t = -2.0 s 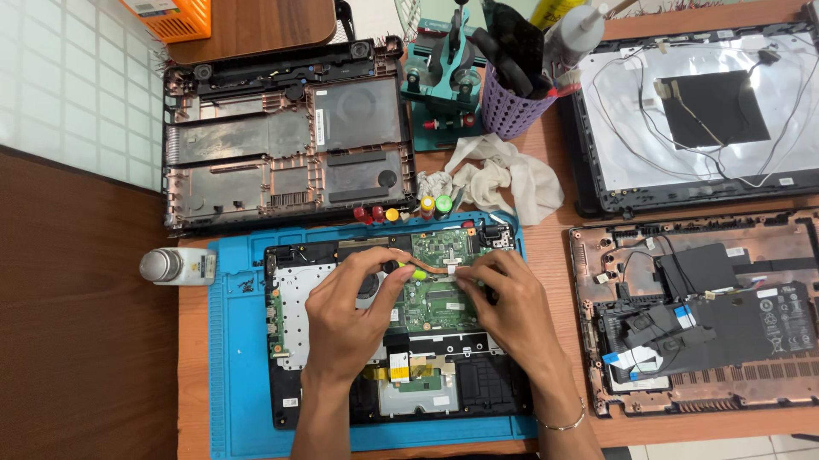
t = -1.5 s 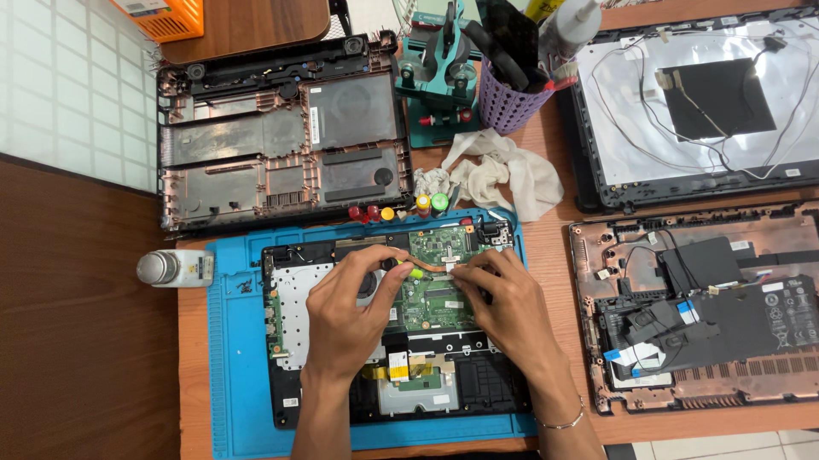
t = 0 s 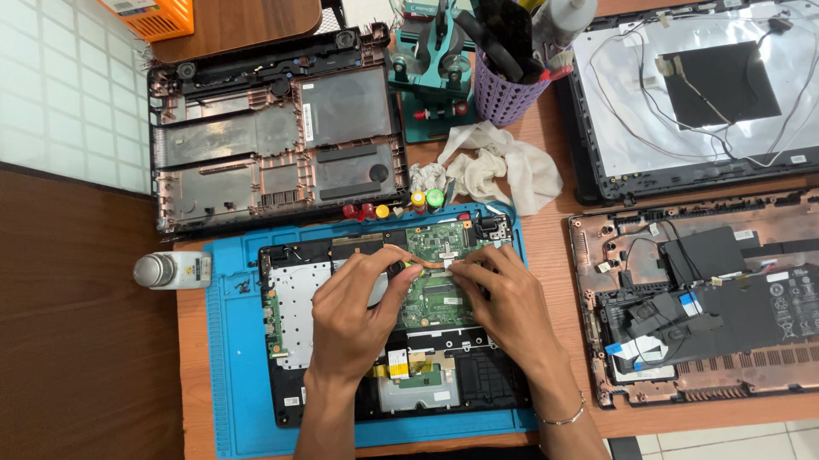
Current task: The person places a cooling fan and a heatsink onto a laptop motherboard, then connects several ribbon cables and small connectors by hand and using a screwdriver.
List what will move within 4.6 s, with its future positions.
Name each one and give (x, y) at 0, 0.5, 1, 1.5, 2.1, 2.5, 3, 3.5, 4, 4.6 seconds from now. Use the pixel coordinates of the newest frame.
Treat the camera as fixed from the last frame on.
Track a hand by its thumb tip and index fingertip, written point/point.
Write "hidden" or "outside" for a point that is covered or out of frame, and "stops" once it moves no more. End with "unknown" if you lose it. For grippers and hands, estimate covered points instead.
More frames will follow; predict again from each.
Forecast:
left hand: (416, 270)/(400, 256) (418, 272)/(401, 258) (421, 280)/(408, 258) (426, 293)/(419, 281) (427, 294)/(432, 261) (424, 287)/(440, 256) (424, 284)/(448, 249) (415, 286)/(436, 251) (416, 283)/(426, 269) (421, 295)/(424, 268)

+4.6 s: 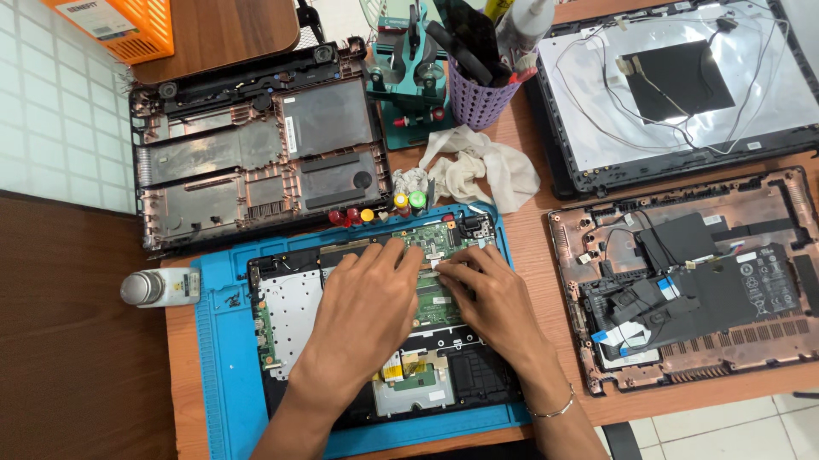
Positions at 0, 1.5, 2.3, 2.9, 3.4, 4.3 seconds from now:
left hand: (408, 296)/(409, 269) (405, 292)/(416, 273) (396, 282)/(399, 280) (393, 290)/(409, 274) (395, 289)/(409, 276) (393, 302)/(410, 276)

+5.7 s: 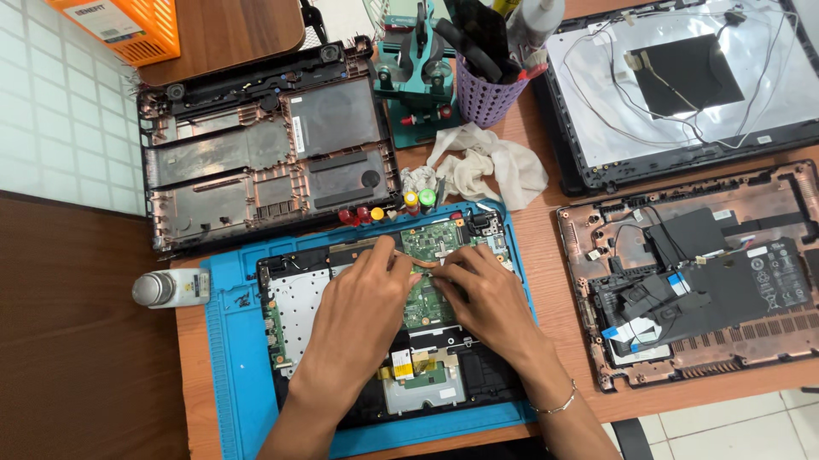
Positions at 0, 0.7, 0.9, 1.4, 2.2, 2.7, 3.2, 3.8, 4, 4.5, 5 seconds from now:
lime-green precision screwdriver: hidden hidden hidden hidden (221, 348) (206, 353) (198, 340) (183, 351) (182, 350) (182, 338) (192, 318)
left hand: (420, 281)/(398, 271) (417, 279)/(401, 274) (393, 288)/(400, 271) (412, 285)/(386, 290) (215, 358)/(211, 350) (198, 366)/(200, 353) (192, 354)/(190, 340) (176, 362)/(180, 353) (176, 361)/(180, 352) (177, 345)/(180, 336) (187, 323)/(191, 316)
right hand: (439, 283)/(437, 273) (439, 285)/(434, 273) (439, 285)/(434, 274) (435, 285)/(431, 269) (324, 314)/(323, 289) (258, 339)/(244, 304) (245, 317)/(230, 288) (246, 313)/(240, 280) (251, 313)/(247, 269) (258, 311)/(262, 270) (256, 310)/(257, 265)

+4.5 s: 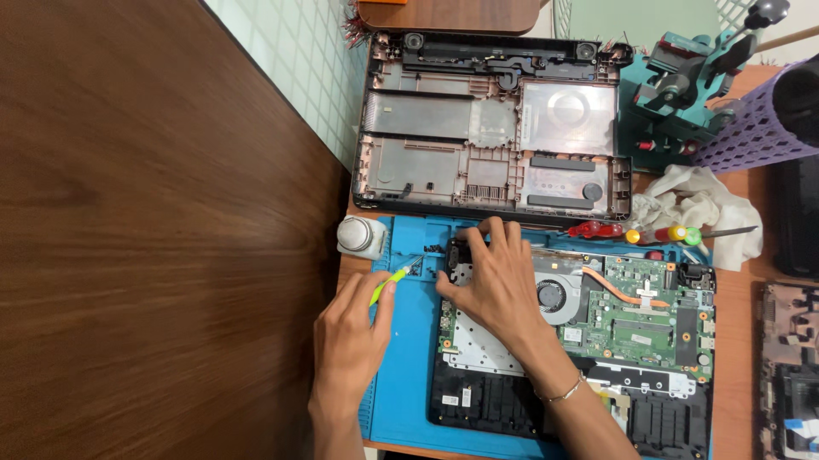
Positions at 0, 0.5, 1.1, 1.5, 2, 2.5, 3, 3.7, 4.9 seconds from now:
lime-green precision screwdriver: (393, 279) (402, 262) (407, 263) (419, 281) (463, 302) (523, 322) (587, 344) hidden hidden
left hand: (391, 285)/(388, 275) (400, 266)/(397, 259) (404, 268)/(400, 261) (406, 288)/(404, 282) (453, 304)/(450, 301) (513, 326)/(506, 319) (580, 350)/(569, 343) (665, 345)/(642, 343) (669, 344)/(661, 321)
right hand: (444, 277)/(464, 239) (446, 275)/(465, 233) (447, 275)/(466, 233) (456, 272)/(462, 251) (497, 284)/(499, 275) (552, 309)/(559, 297) (602, 340)/(605, 325) (674, 338)/(678, 322) (675, 335)/(681, 321)

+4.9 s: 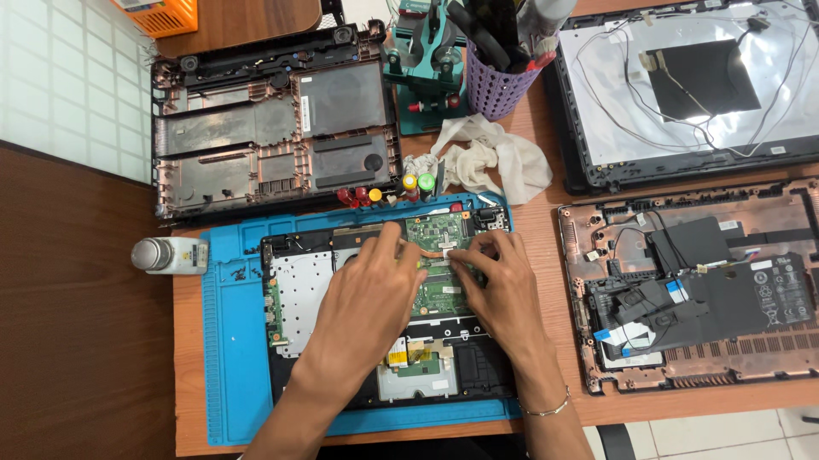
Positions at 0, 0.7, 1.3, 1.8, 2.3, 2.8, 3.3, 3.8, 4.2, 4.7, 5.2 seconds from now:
lime-green precision screwdriver: hidden hidden hidden hidden hidden (350, 274) (244, 322) (180, 311) (192, 298) stops
left hand: (419, 276)/(409, 258) (400, 281)/(410, 265) (398, 273)/(402, 266) (401, 284)/(417, 264) (393, 281)/(406, 267) (383, 278)/(364, 281) (243, 333)/(240, 315) (170, 335)/(170, 303) (183, 318)/(185, 292) stops
right hand: (455, 266)/(454, 252) (455, 268)/(453, 254) (454, 267)/(452, 252) (455, 268)/(453, 252) (454, 269)/(453, 253) (444, 272)/(442, 256) (339, 292)/(332, 273) (295, 277)/(253, 262) (287, 270)/(238, 256) (286, 275)/(242, 258) (287, 262)/(243, 244)

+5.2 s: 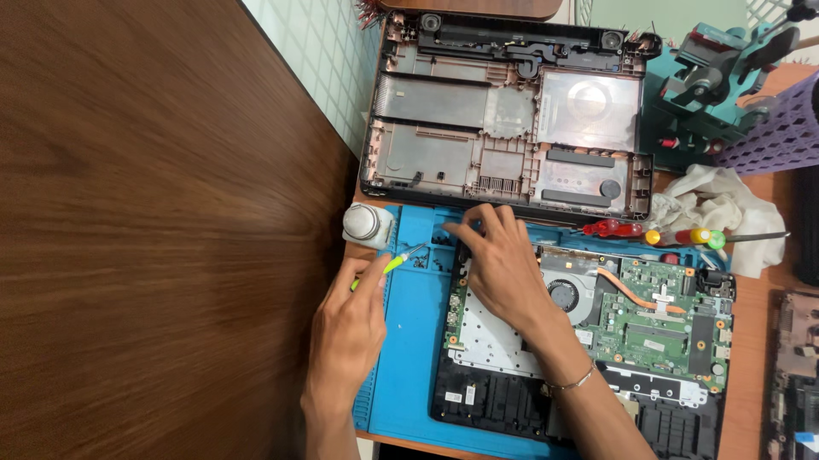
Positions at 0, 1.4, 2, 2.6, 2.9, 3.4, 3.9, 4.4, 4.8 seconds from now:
lime-green precision screwdriver: (390, 266) (392, 278) (380, 285) (383, 287) (384, 297) (390, 300) (375, 290) stops
left hand: (379, 283)/(386, 257) (382, 290)/(387, 272) (372, 291)/(376, 282) (371, 290)/(375, 284) (369, 295)/(374, 293) (375, 298)/(380, 297) (363, 293)/(364, 290) stops
right hand: (487, 260)/(448, 225) (469, 257)/(473, 245) (473, 260)/(468, 233) (455, 271)/(449, 249) (441, 281)/(434, 261) (445, 280)/(444, 271) (429, 264)/(432, 256) (431, 263)/(425, 252) (423, 282)/(423, 269)

